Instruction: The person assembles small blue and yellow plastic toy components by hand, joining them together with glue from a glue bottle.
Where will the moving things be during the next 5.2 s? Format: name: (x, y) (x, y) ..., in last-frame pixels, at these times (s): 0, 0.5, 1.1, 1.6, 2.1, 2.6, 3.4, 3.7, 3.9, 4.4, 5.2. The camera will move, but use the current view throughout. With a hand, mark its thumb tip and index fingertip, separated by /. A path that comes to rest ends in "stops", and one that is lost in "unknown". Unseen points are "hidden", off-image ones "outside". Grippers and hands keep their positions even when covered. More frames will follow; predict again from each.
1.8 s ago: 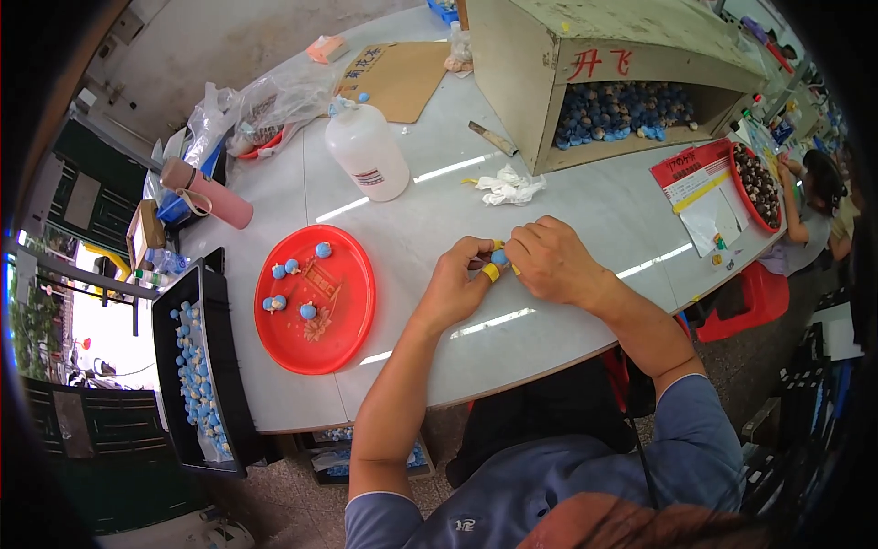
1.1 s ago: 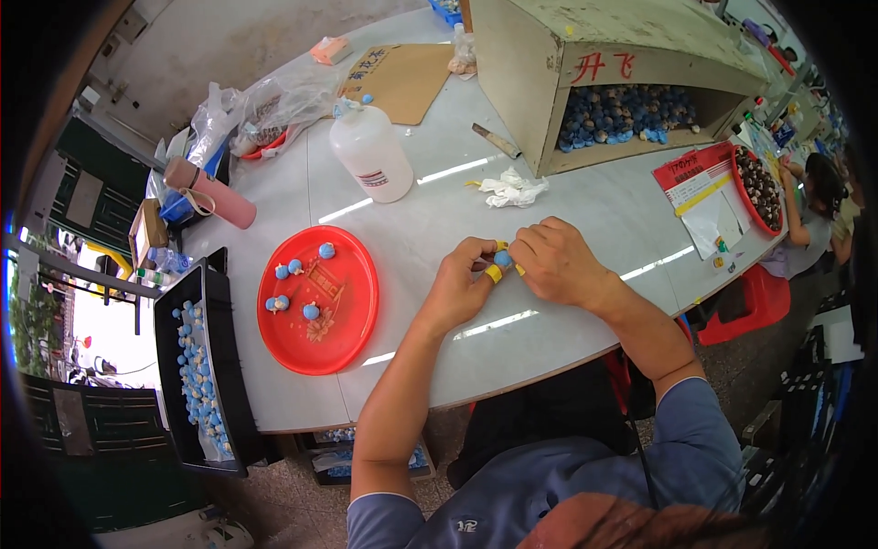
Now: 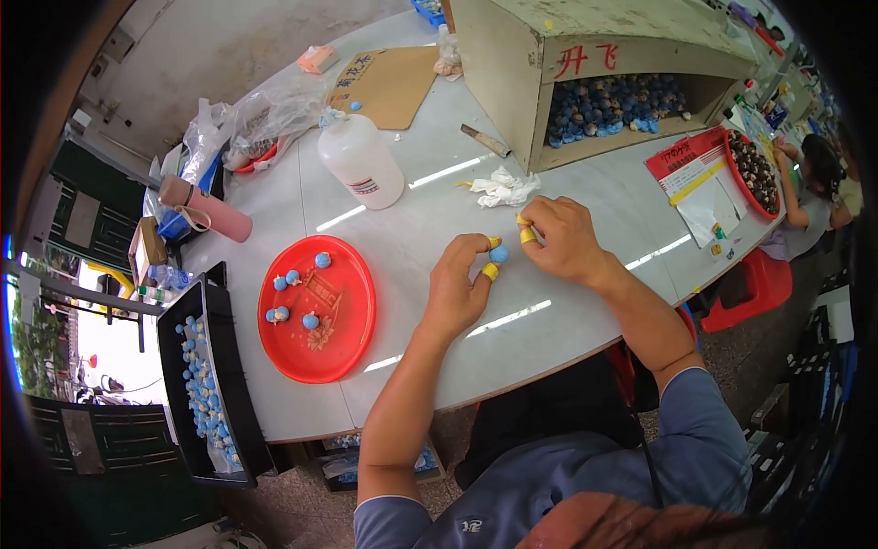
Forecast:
small blue-headed toy figure: (498, 254) (497, 255) (491, 244) (491, 250) (496, 242) (495, 242) (495, 245) (496, 246) (497, 247) (524, 222) hidden
left hand: (491, 266)/(494, 243) (487, 268)/(491, 245) (497, 256)/(484, 234) (498, 262)/(476, 243) (491, 252)/(482, 237) (491, 254)/(482, 237) (481, 244)/(486, 234) (480, 245)/(483, 232) (480, 247)/(483, 233) (474, 244)/(469, 228) (476, 255)/(469, 238)
right hand: (530, 234)/(531, 226) (522, 254)/(520, 248) (503, 254)/(503, 238) (507, 252)/(493, 237) (510, 246)/(495, 226) (512, 242)/(494, 226) (500, 262)/(491, 232) (499, 262)/(493, 234) (498, 261)/(498, 238) (526, 231)/(530, 210) unknown

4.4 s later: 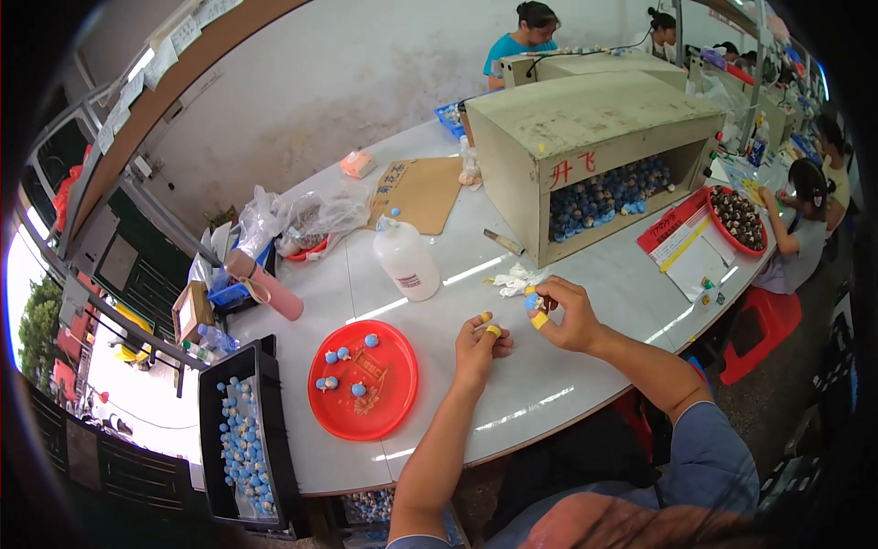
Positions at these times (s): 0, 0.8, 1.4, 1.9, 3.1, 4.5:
small glue bottle with pink nozzle: (713, 296) (713, 296) (713, 296) (713, 296) (713, 296) (572, 326)
left hand: (496, 326)/(492, 315) (498, 336)/(492, 323) (496, 326)/(491, 314) (494, 329)/(488, 319) (501, 340)/(507, 333) (512, 345)/(504, 329)
right hand: (536, 309)/(538, 292) outside (631, 153)/(635, 142) (594, 228)/(590, 217) (703, 304)/(730, 296) (567, 336)/(570, 317)

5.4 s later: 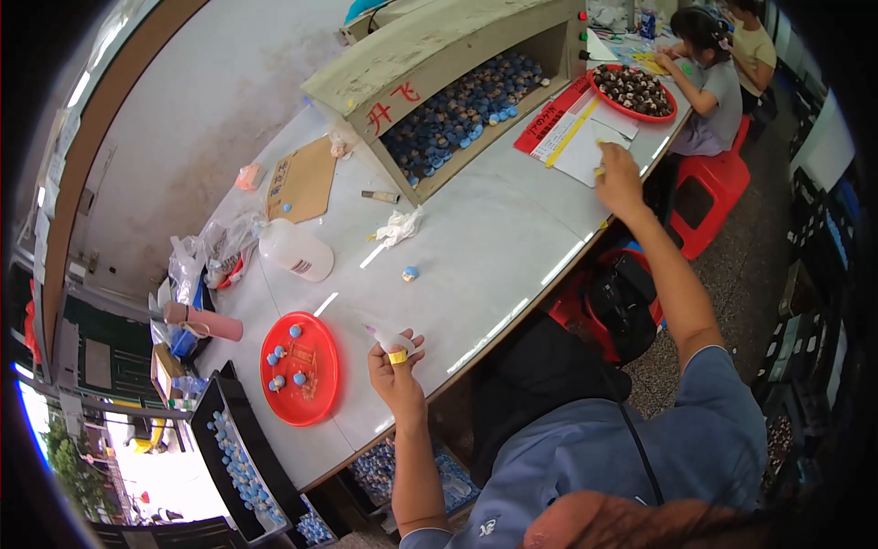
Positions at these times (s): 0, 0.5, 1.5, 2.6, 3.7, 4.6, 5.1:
small glue bottle with pink nozzle: (394, 342) (401, 468) (457, 464) stops
green lighter: (610, 163) (609, 161) (446, 444) stops
left hand: (394, 343)/(394, 336) (404, 468)/(398, 460) (461, 465)/(454, 461) stops
right hand: (596, 172)/(595, 148) (615, 163)/(606, 148) (431, 438)/(452, 445) (434, 433)/(456, 437) stops

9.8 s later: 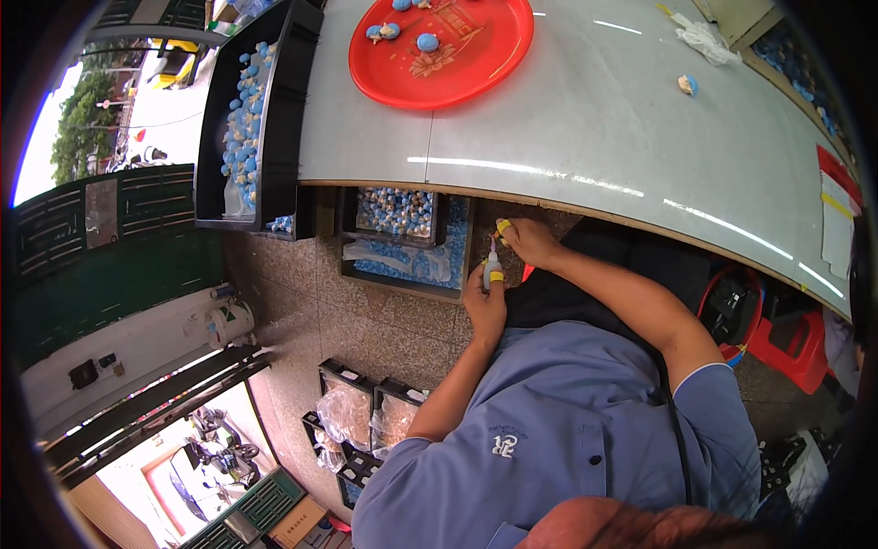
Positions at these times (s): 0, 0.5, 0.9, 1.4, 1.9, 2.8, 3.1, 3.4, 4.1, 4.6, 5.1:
green lighter: (503, 237) (504, 238) (504, 238) (504, 237) (503, 237) (511, 215) hidden hidden hidden (546, 270) (801, 236)
left hand: (496, 271)/(491, 260) (497, 272)/(492, 260) (497, 272)/(494, 262) (496, 271)/(493, 260) (495, 271)/(491, 261) (495, 271)/(492, 261) (490, 264)/(496, 265) (493, 261)/(500, 264) (498, 261)/(505, 264) (496, 261)/(499, 259) (512, 272)/(509, 259)
right hand: (500, 222)/(504, 236) (504, 224)/(509, 239) (500, 222)/(505, 236) (501, 222)/(504, 235) (500, 223)/(506, 237) (511, 209)/(511, 212) (535, 197)/(530, 210) (540, 194)/(535, 211) (535, 194)/(533, 202) (552, 271)/(551, 254) (798, 236)/(799, 229)

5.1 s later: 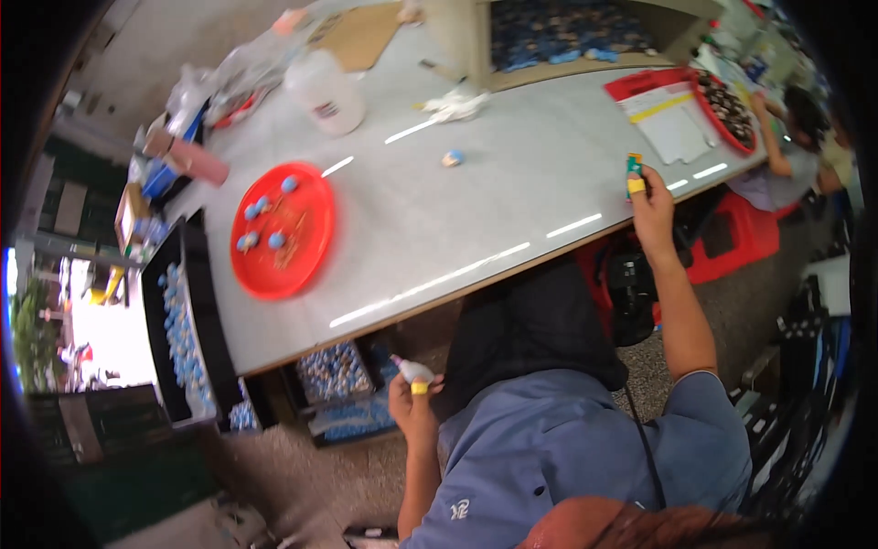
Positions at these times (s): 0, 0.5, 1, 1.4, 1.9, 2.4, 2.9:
small blue-headed toy figure: (453, 158) (453, 158) (453, 158) (453, 158) (451, 160) (469, 178) (481, 189)
small glue bottle with pink nozzle: (417, 373) (444, 324) (490, 222) (522, 174) (531, 171) (541, 168) (540, 186)
green lighter: (635, 170) (692, 146) (704, 149) stops
left hand: (420, 376)/(416, 369) (448, 333)/(438, 317) (504, 240)/(497, 227) (508, 199)/(493, 176) (453, 168)/(456, 153) (470, 176)/(471, 168) (480, 188)/(483, 180)
right hand: (630, 173)/(630, 167) (695, 148)/(700, 146) (575, 182)/(577, 163) (520, 181)/(521, 178) (528, 179)/(532, 172) (536, 175)/(537, 164) (528, 191)/(531, 170)

